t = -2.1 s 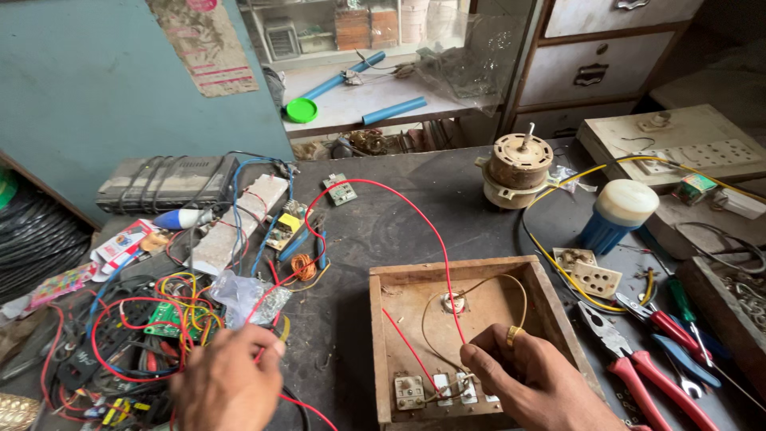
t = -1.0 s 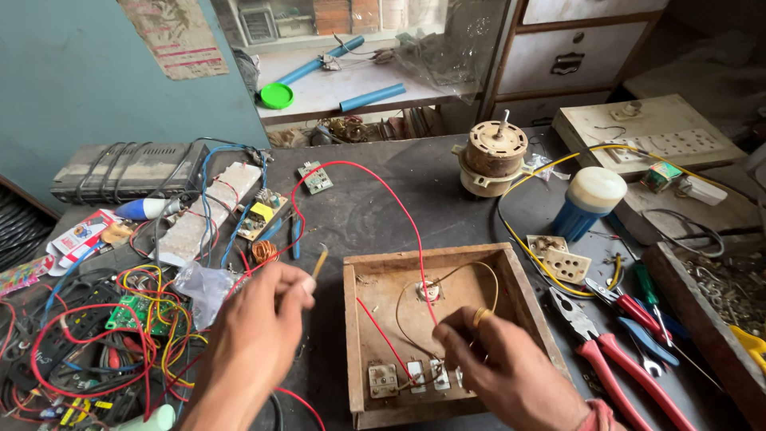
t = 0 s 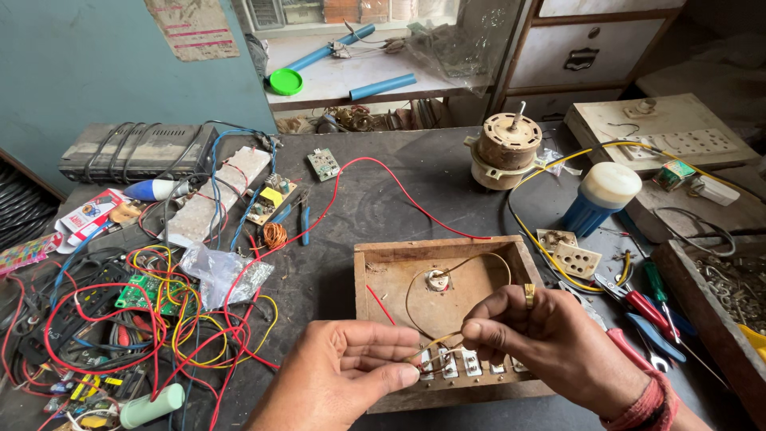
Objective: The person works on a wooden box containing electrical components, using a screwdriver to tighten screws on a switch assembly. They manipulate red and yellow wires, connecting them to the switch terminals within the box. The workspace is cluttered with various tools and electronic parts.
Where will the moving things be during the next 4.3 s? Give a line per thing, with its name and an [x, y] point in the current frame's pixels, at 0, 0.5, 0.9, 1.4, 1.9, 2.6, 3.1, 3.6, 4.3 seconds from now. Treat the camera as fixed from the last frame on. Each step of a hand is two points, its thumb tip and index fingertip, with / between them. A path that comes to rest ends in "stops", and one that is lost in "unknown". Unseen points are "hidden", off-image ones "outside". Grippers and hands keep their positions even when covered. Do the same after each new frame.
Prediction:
short yellow wire: [443, 339] [439, 327] [438, 327] [416, 324] [401, 330] [382, 340] [378, 328] [392, 332] [393, 327]
blue-handled wire stripper: [637, 314] [637, 314] [637, 314] [637, 314] [634, 312] [665, 258] [491, 324] [476, 328] [479, 315]
left hand: [409, 375]/[417, 344] [396, 339]/[405, 326] [423, 294]/[429, 288] [438, 311]/[444, 296] [419, 323]/[426, 300] [412, 321]/[405, 314] [415, 306]/[419, 305] [429, 309]/[436, 300] [435, 312]/[443, 300]
right hand: [477, 331]/[470, 336] [473, 328]/[475, 341] [446, 358]/[453, 378] [613, 307]/[626, 285] [618, 299]/[642, 276] [667, 232]/[668, 226] [501, 289]/[483, 296] [459, 338]/[447, 282] [466, 330]/[460, 273]

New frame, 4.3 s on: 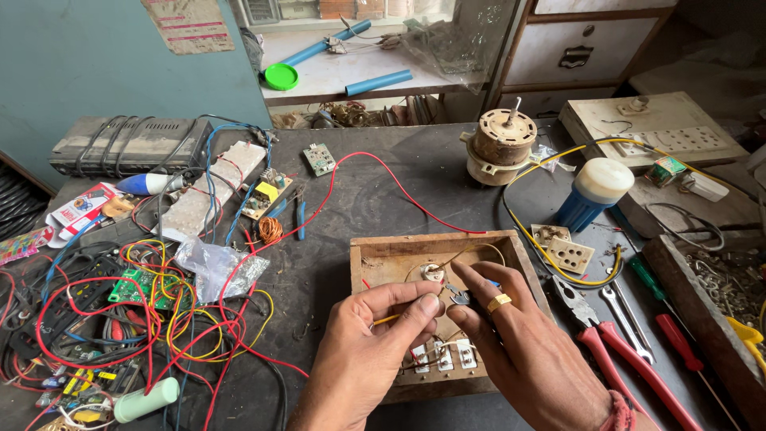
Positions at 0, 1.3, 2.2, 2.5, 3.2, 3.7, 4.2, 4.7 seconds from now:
short yellow wire: [390, 318] [403, 319] [415, 345] [416, 344] [413, 341] [419, 289] [437, 282] [430, 277]
blue-handled wire stripper: [476, 305] [471, 307] [597, 240] [594, 261] [589, 310] stops
left hand: [432, 304]/[439, 292] [443, 297]/[448, 300] [449, 309]/[447, 317] [452, 318]/[454, 315] [448, 326]/[441, 311] [437, 290]/[439, 298] [434, 287]/[441, 278] [440, 293]/[442, 285]
right hand: [463, 321]/[457, 266] [464, 318]/[459, 285] [607, 202]/[584, 227] [580, 254]/[594, 275] [477, 338]/[464, 325] [476, 322]/[470, 309] [483, 295]/[478, 316] [463, 314]/[458, 334]

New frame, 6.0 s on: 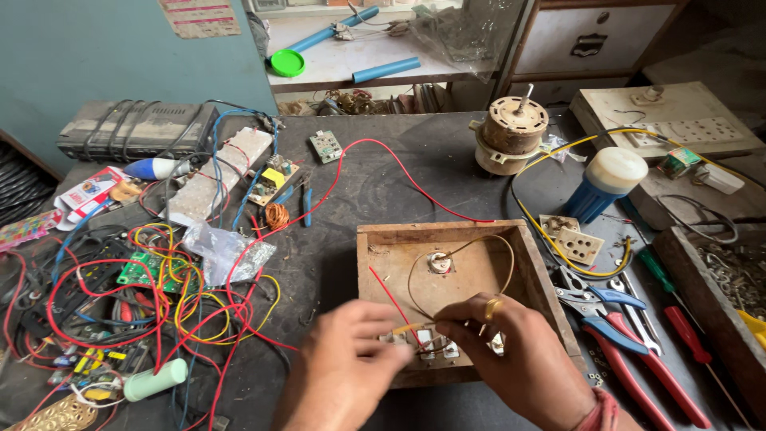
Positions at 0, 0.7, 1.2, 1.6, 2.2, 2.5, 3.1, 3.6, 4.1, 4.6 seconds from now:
short yellow wire: [416, 326] [403, 336] [428, 319] [438, 314] [444, 307] [440, 312] [437, 322] [436, 322] [471, 279] [463, 296]
left hand: [406, 336]/[400, 314] [378, 349]/[371, 332] [415, 322]/[412, 317] [423, 315]/[416, 306] [421, 307]/[417, 294] [423, 313]/[417, 308] [422, 319]/[416, 310] [422, 309]/[408, 313] [408, 283]/[406, 292] [444, 328]/[437, 308]
right hand: [446, 335]/[439, 321] [432, 344]/[429, 325] [442, 340]/[436, 307] [451, 331]/[443, 322] [454, 324]/[447, 321] [450, 330]/[444, 322] [456, 338]/[446, 322] [452, 338]/[451, 325] [477, 293]/[470, 289] [482, 284]/[476, 289]

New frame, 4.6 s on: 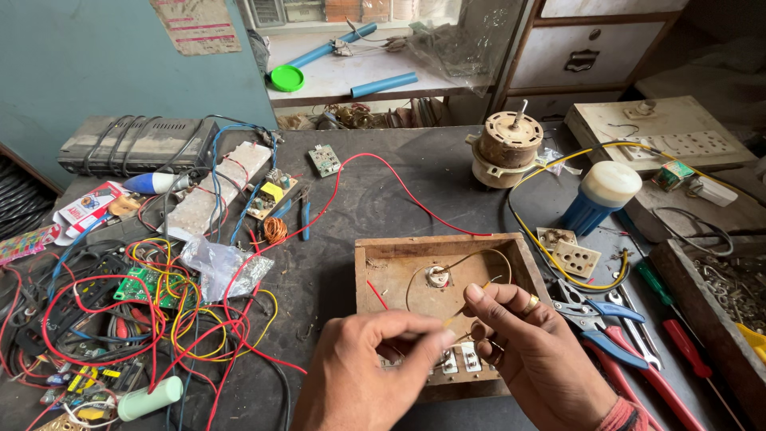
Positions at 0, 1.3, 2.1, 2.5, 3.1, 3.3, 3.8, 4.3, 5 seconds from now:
short yellow wire: [462, 309] hidden [403, 307] [408, 310] [389, 305] stops
red-handled screwdriver: [699, 365] [699, 365] [702, 354] [682, 336] [430, 350] [425, 345] [412, 354] [397, 360] [389, 370]
left hand: [444, 341]/[436, 321] [395, 347]/[388, 333] [392, 330]/[384, 320] [395, 334]/[391, 323] [374, 317]/[365, 313] stops
right hand: [481, 296]/[476, 301] [462, 322]/[470, 300] [680, 339]/[694, 310] [665, 333]/[671, 298] [435, 368]/[442, 311] [428, 369]/[437, 317] [415, 376]/[415, 333] [403, 380]/[399, 336] [412, 382]/[385, 366]

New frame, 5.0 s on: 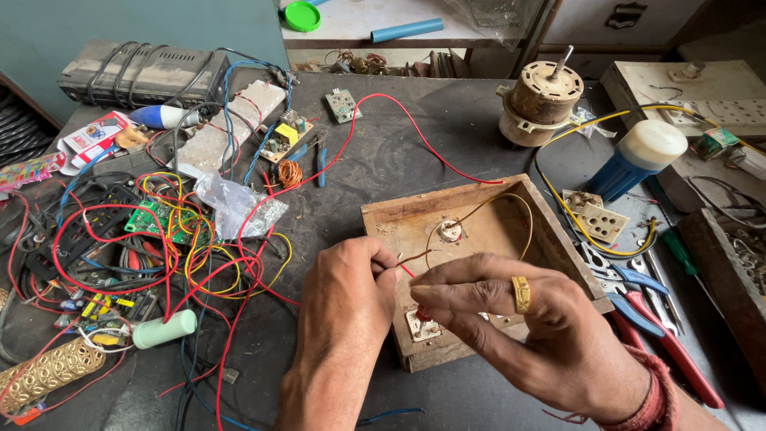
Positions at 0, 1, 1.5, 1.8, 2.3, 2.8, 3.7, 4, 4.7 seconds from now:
short yellow wire: [410, 257] [417, 255] [418, 251] [417, 253] [422, 270] [468, 298] [447, 310] stops
red-handled screwdriver: [424, 314] [426, 314] [423, 313] [424, 316] [570, 258] [613, 277] [705, 318] stops
left hand: [398, 270]/[393, 261] [400, 263]/[401, 262] [407, 262]/[401, 260] [403, 263]/[400, 262] [417, 279]/[416, 262] [442, 315]/[449, 296] [422, 329]/[417, 311] [422, 333]/[418, 318] [421, 325]/[416, 314]
right hand: [446, 328]/[419, 309] [446, 324]/[419, 291] [450, 324]/[421, 299] [441, 323]/[416, 292] [561, 227]/[538, 202] [557, 260]/[543, 239] [469, 309]/[455, 305] [468, 306]/[452, 300] [459, 308]/[446, 298]

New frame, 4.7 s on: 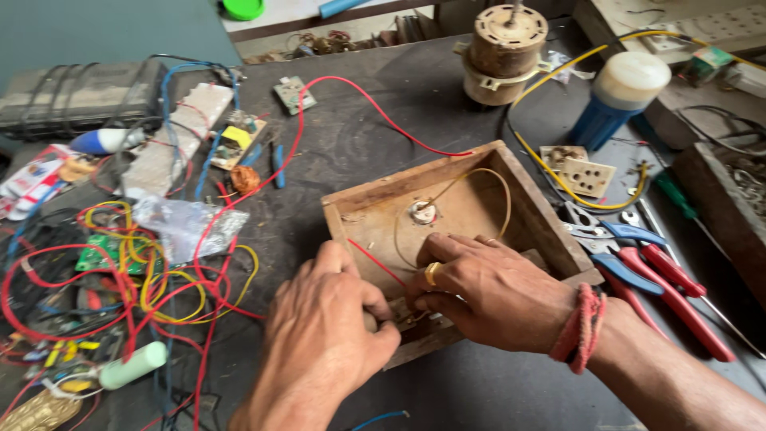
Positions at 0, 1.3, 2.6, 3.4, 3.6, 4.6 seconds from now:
left hand: [387, 331]/[380, 319] [381, 328]/[377, 321] [380, 358]/[373, 317] [388, 342]/[377, 320] [387, 343]/[376, 323] [370, 295]/[352, 289]
right hand: [424, 308]/[413, 297] [414, 309]/[416, 298] [420, 320]/[404, 309] [418, 322]/[409, 311] [418, 323]/[405, 312] [415, 320]/[412, 311]

